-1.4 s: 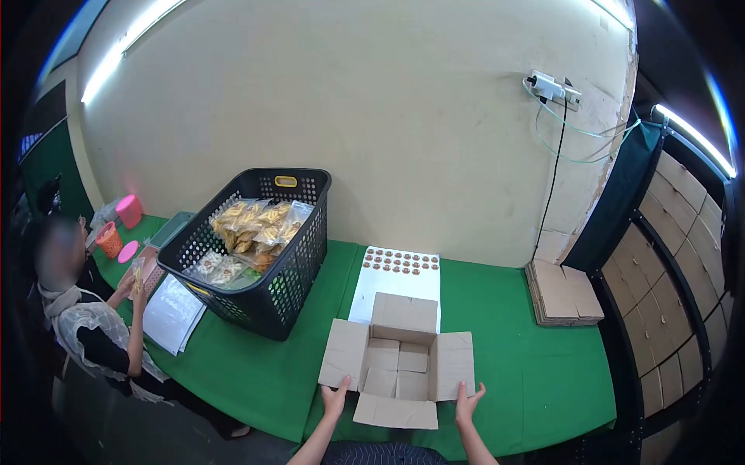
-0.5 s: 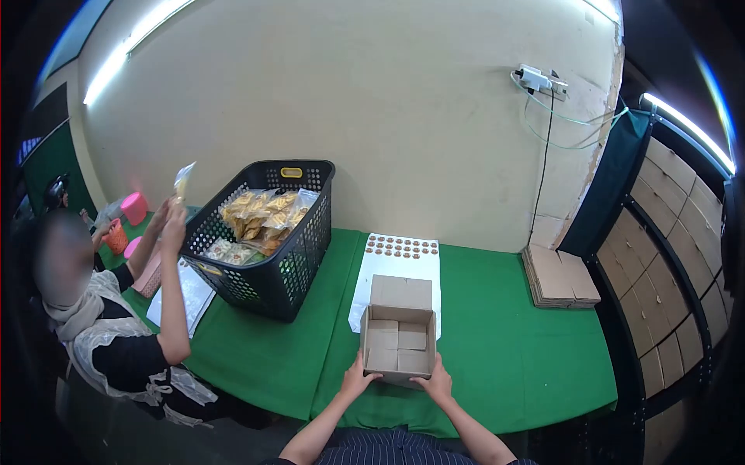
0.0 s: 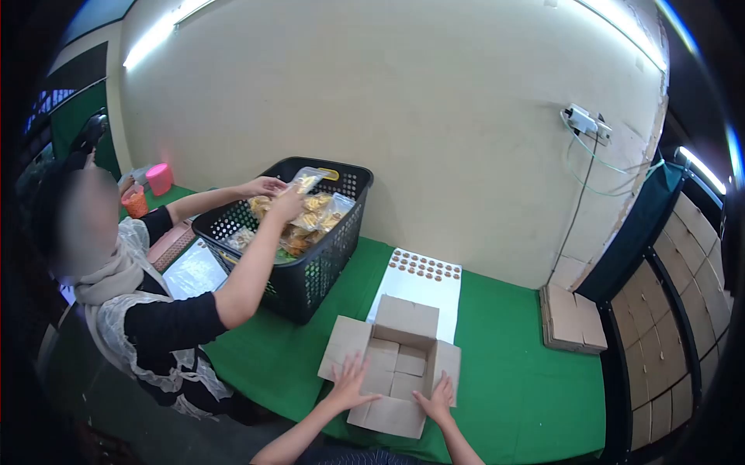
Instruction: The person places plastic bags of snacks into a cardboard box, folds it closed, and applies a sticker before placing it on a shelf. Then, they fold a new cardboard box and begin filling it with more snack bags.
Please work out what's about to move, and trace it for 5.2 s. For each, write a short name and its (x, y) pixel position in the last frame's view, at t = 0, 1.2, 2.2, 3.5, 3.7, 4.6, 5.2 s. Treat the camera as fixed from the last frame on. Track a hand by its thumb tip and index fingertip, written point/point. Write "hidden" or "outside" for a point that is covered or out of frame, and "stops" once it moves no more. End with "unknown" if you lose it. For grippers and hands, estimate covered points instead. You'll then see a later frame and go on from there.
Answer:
clear bag of yellow snack sticks: hidden (311, 207) (311, 207) (307, 198) (307, 191) (272, 236) (372, 325)
left hand: (380, 399)/(366, 359) (367, 383)/(366, 369) (250, 256)/(253, 259) (209, 209)/(194, 191) (209, 208)/(195, 191) (269, 249)/(268, 238) (366, 330)/(366, 332)
right hand: (413, 394)/(446, 373) (396, 328)/(408, 326) (313, 271)/(311, 270) (304, 213)/(317, 198) (306, 202)/(316, 188) (278, 264)/(300, 241) (371, 328)/(374, 321)

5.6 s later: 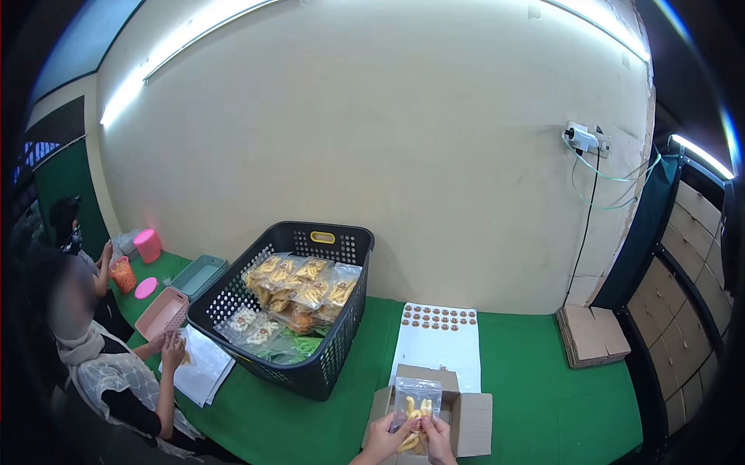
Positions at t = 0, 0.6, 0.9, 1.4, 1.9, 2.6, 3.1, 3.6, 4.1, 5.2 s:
clear bag of yellow snack sticks: (414, 416) (430, 413) (419, 412) (416, 425) (411, 423) (404, 425) (401, 423) (393, 432) stops
left hand: (416, 421)/(409, 420) (427, 415)/(426, 411) (414, 414)/(410, 413) (411, 422)/(408, 425) (406, 419)/(404, 423) (399, 426)/(397, 420) (397, 424)/(398, 419) (390, 432)/(390, 426) (390, 435)/(390, 423) (394, 437)/(390, 427)
right hand: (418, 422)/(414, 414) (438, 407)/(428, 412) (424, 412)/(416, 415) (422, 425)/(413, 425) (417, 422)/(410, 421) (407, 427)/(400, 422) (402, 428)/(401, 420) (403, 428)/(395, 427) (405, 425)/(395, 424) (403, 431)/(399, 429)

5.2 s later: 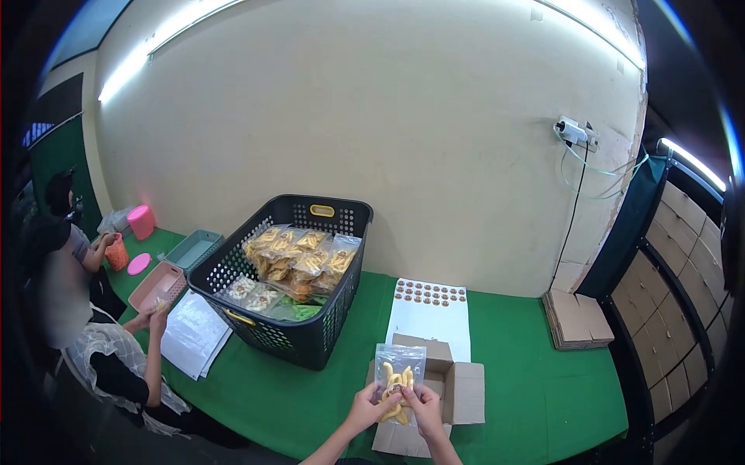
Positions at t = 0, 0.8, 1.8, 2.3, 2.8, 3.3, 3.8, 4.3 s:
clear bag of yellow snack sticks: (398, 384) (396, 379) (407, 382) (407, 377) (404, 380) (413, 379) stops
left hand: (398, 396)/(392, 387) (393, 381)/(389, 383) (406, 392)/(401, 387) (405, 379)/(404, 378) (400, 382)/(400, 382) (406, 379)/(404, 378) stops

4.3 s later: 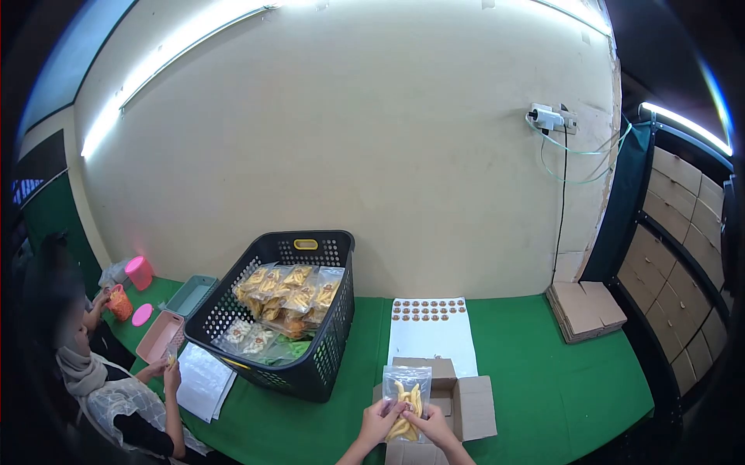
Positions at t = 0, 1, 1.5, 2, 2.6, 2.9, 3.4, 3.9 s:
clear bag of yellow snack sticks: (406, 402) (410, 401) (408, 408) (395, 412) (377, 431) (366, 424) (355, 408) (373, 411)
left hand: (402, 404)/(400, 404) (411, 403)/(410, 398) (404, 407)/(407, 406) (383, 389)/(389, 391) (387, 404)/(389, 409) (388, 403)/(388, 405) (362, 384)/(361, 387) (380, 388)/(378, 386)
right hand: (405, 415)/(403, 409) (415, 402)/(412, 398) (415, 407)/(407, 408) (398, 418)/(395, 413) (412, 421)/(410, 415) (393, 410)/(394, 409) (379, 417)/(388, 420) (393, 422)/(397, 428)

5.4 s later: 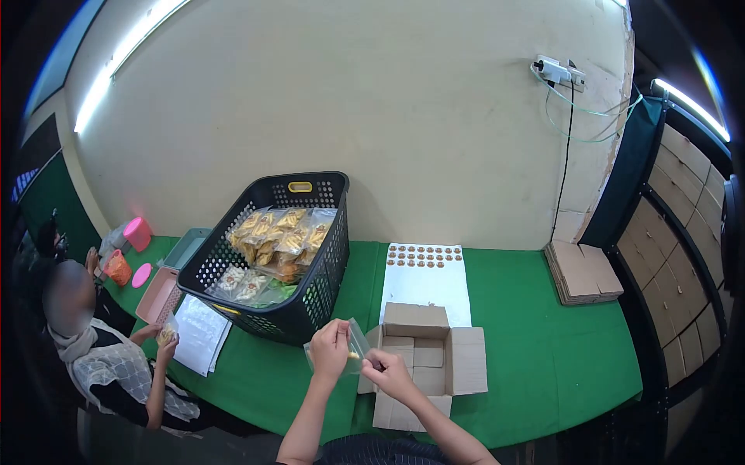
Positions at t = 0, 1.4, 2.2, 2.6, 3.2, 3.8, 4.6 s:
clear bag of yellow snack sticks: (346, 348) (397, 348) (398, 350) (402, 362) (398, 365) (396, 365) (391, 367)
left hand: (346, 321)/(346, 333) (379, 355)/(387, 356) (393, 369)/(395, 369) (384, 365)/(371, 352) (379, 370)/(371, 354) (383, 376)/(374, 359) (236, 308)/(231, 294)
right hand: (365, 363)/(370, 367) (407, 361)/(405, 362) (405, 369)/(403, 370) (401, 380)/(406, 381) (395, 385)/(402, 362) (406, 371)/(408, 365) (381, 353)/(382, 348)

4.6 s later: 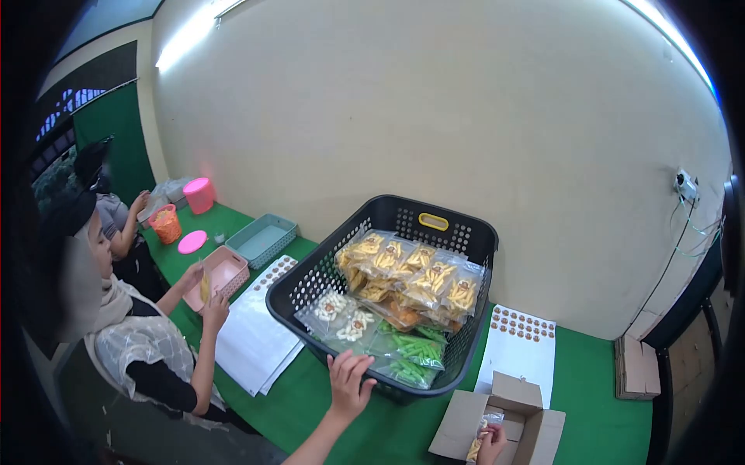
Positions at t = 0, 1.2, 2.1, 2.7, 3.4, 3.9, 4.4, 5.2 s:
clear bag of yellow snack sticks: (433, 280) (434, 274) (491, 281) (542, 393) (500, 447) (516, 450) (521, 445) (511, 436)
left hand: (377, 379)/(371, 358) (372, 384)/(376, 372) (360, 384)/(368, 368) (372, 384)/(366, 366) (499, 457)/(494, 452) (519, 458)/(513, 460) (518, 449)/(514, 448) (512, 438)/(510, 436)
right hand: (491, 429)/(491, 424) (425, 285)/(449, 272) (484, 312)/(491, 296) (524, 418)/(531, 404) outside/(497, 459) (521, 456)/(514, 456) (529, 454)/(522, 452) (521, 438)/(513, 437)

